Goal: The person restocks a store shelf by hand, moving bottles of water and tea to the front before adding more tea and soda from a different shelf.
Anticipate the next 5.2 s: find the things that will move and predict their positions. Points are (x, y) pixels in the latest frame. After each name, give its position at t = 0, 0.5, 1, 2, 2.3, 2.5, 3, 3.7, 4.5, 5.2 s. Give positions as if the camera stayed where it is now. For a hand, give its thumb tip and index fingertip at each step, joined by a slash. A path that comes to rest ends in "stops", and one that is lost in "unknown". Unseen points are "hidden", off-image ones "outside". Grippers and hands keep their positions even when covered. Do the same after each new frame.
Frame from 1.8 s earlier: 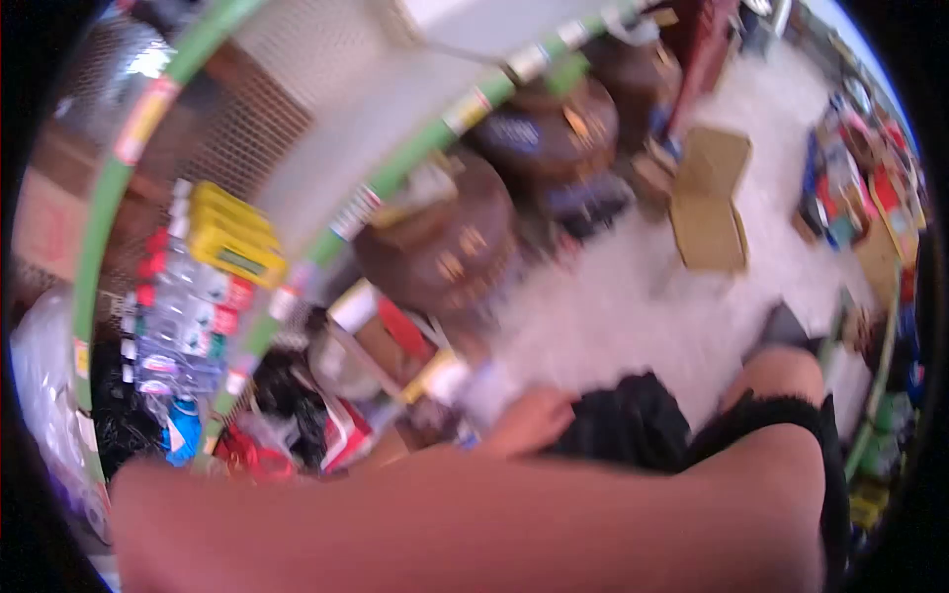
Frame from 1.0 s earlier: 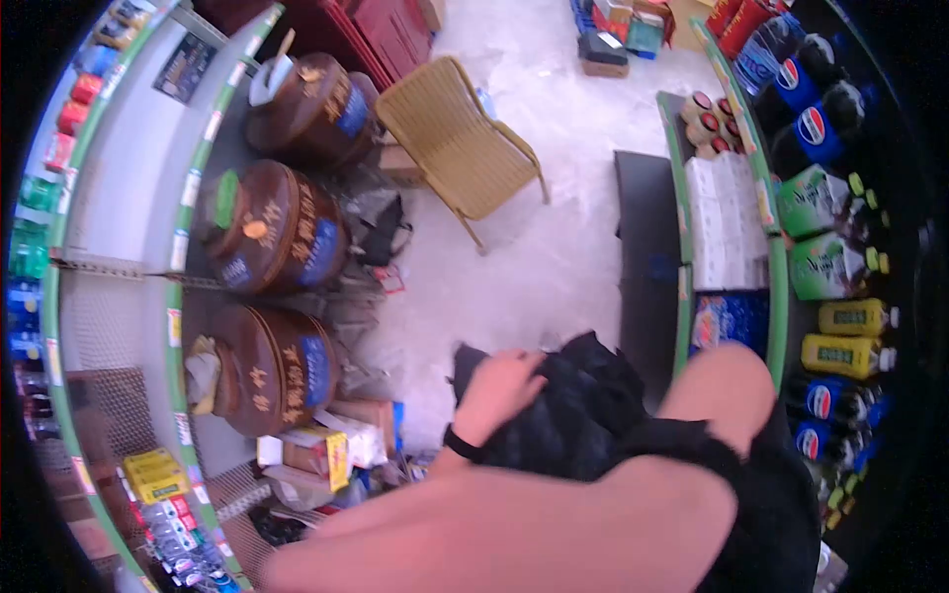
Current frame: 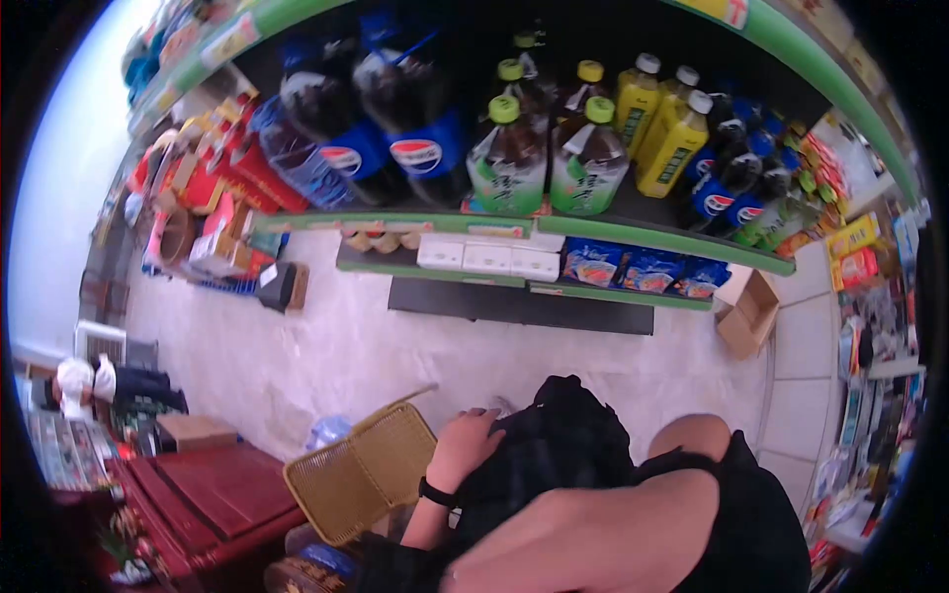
yellow drink bottle with white cap: (673, 147) (673, 147) (690, 140) (620, 408) (599, 586) outside outside hidden hidden hidden
left hand: (500, 432)/(498, 412) (651, 262)/(659, 228) (707, 142)/(685, 104) (673, 455)/(618, 463) outside outside outside unknown
right hand: outside (666, 262)/(665, 236) (658, 230)/(661, 185) (647, 416)/(641, 419) (632, 551)/(632, 557) outside outside unknown

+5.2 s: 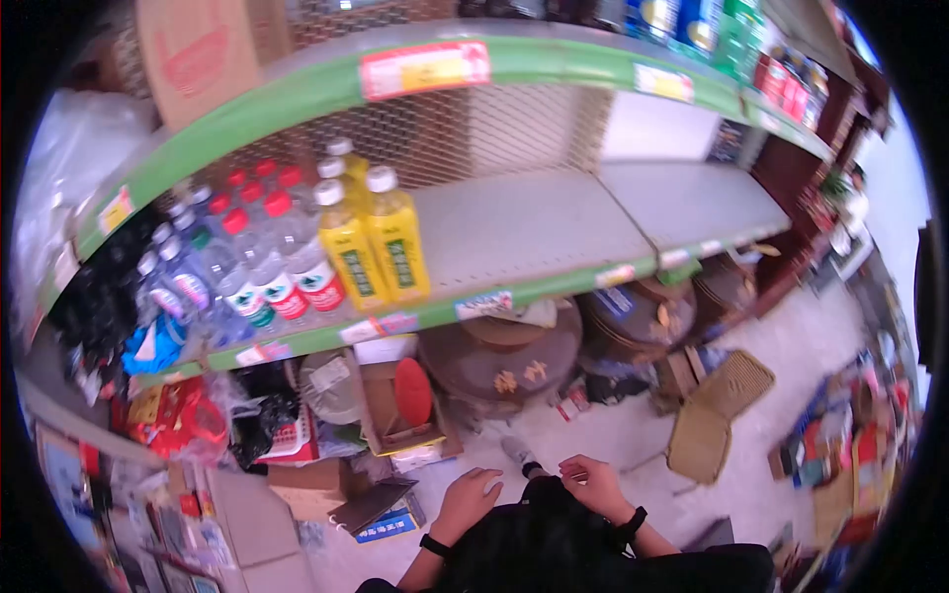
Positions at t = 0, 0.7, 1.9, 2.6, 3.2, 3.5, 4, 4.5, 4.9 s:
yellow drink bottle with white cap: hidden hidden hidden hidden hidden outside (722, 589) (633, 477) (592, 308)
left hand: (500, 487)/(500, 474) (629, 570)/(635, 559) unknown
right hand: (564, 478)/(563, 466) (668, 583)/(670, 574) unknown

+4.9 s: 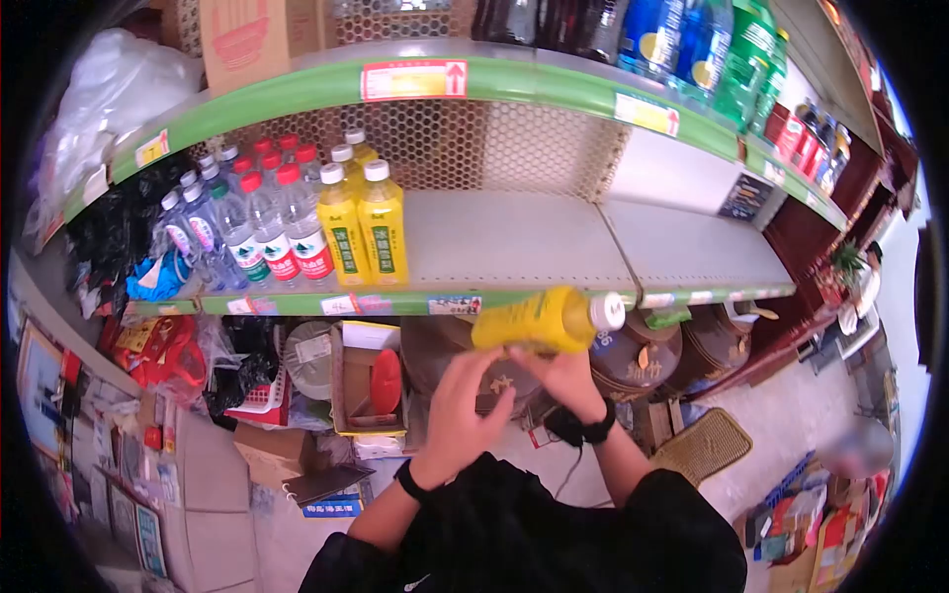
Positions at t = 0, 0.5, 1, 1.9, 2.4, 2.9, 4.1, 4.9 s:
yellow drink bottle with white cap: (544, 322) (437, 210) (393, 192) (385, 202) stops
left hand: (510, 393)/(499, 351) (487, 285)/(468, 252) (471, 268)/(451, 244) (524, 420)/(523, 412) (555, 500)/(554, 497) outside unknown
right hand: (512, 351)/(520, 320) (442, 238)/(442, 200) (413, 238)/(394, 194) (634, 447)/(606, 458) outside unknown

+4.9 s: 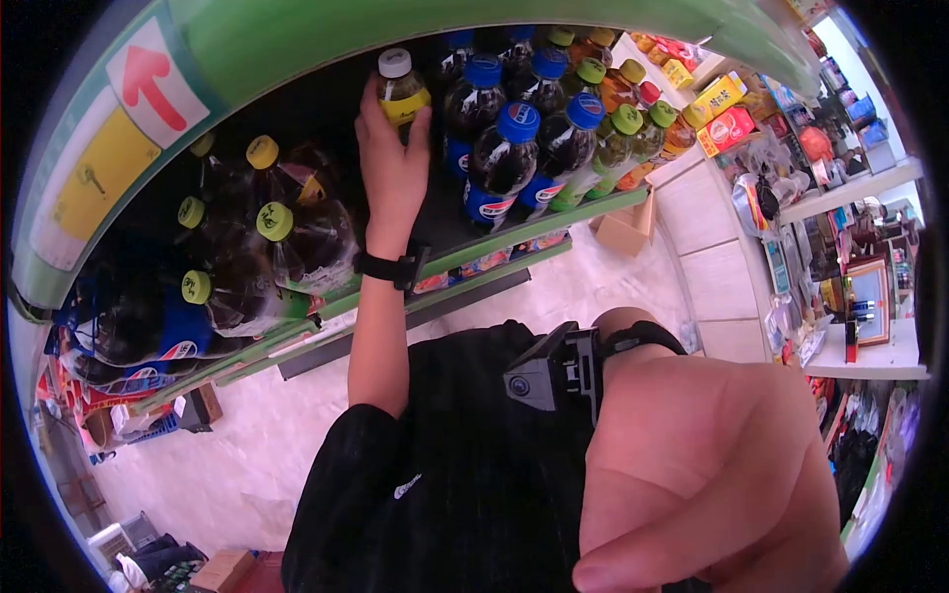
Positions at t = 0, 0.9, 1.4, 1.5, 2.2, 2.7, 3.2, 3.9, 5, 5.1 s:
yellow drink bottle with white cap: (402, 93) (423, 177) (442, 229) (454, 241) (573, 375) (620, 477) (631, 581) outside outside outside
left hand: (424, 112)/(376, 73) (433, 204)/(372, 153) (453, 262)/(398, 203) (469, 274)/(411, 216) (610, 378)/(559, 387) (650, 474)/(620, 508) (654, 582)/outside outside outside outside
right hand: outside (498, 209)/(496, 227) (476, 219)/(477, 190) (484, 227)/(471, 201) (595, 404)/(572, 385) (646, 492)/(620, 499) (655, 580)/outside outside outside outside

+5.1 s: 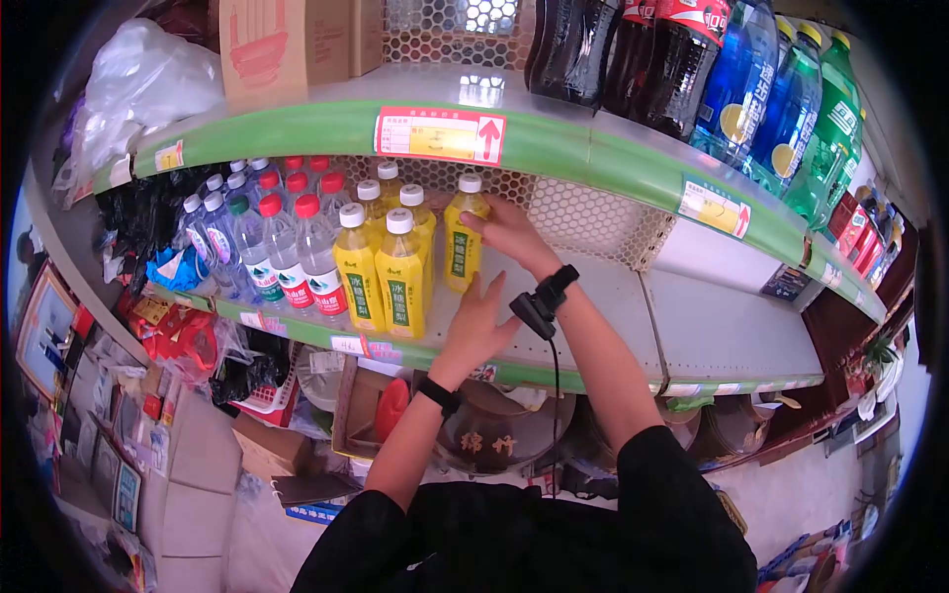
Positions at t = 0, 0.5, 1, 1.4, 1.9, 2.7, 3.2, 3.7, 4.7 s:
yellow drink bottle with white cap: (464, 234) (432, 189) (434, 220) stops
left hand: (515, 319)/(499, 273) (491, 314)/(476, 273) (494, 312)/(477, 282) (496, 315)/(490, 298) unknown
right hand: (462, 217)/(466, 207) (429, 197)/(436, 188) (495, 289)/(487, 269) (520, 481)/(523, 470) outside outside unknown

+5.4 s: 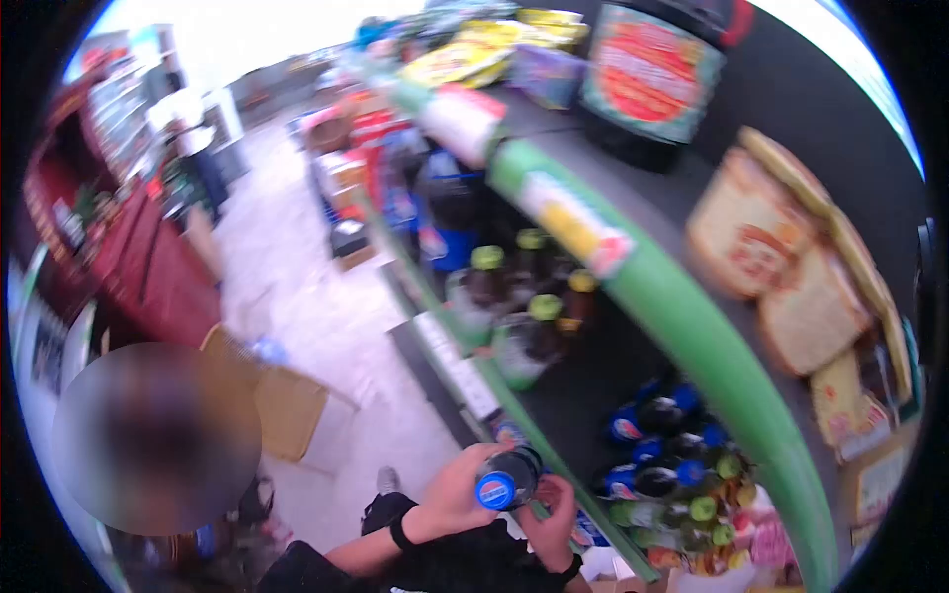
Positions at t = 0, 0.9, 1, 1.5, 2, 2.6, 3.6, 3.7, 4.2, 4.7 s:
small Pepsi bottle with blue cap: (507, 479) (207, 565) (190, 580) outside hidden hidden hidden hidden hidden hidden
left hand: (509, 500)/(510, 451) (217, 579)/(191, 555) (203, 589)/(176, 572) outside unknown
right hand: (516, 499)/(542, 475) (243, 575)/(222, 553) (220, 584)/(196, 566) outside unknown

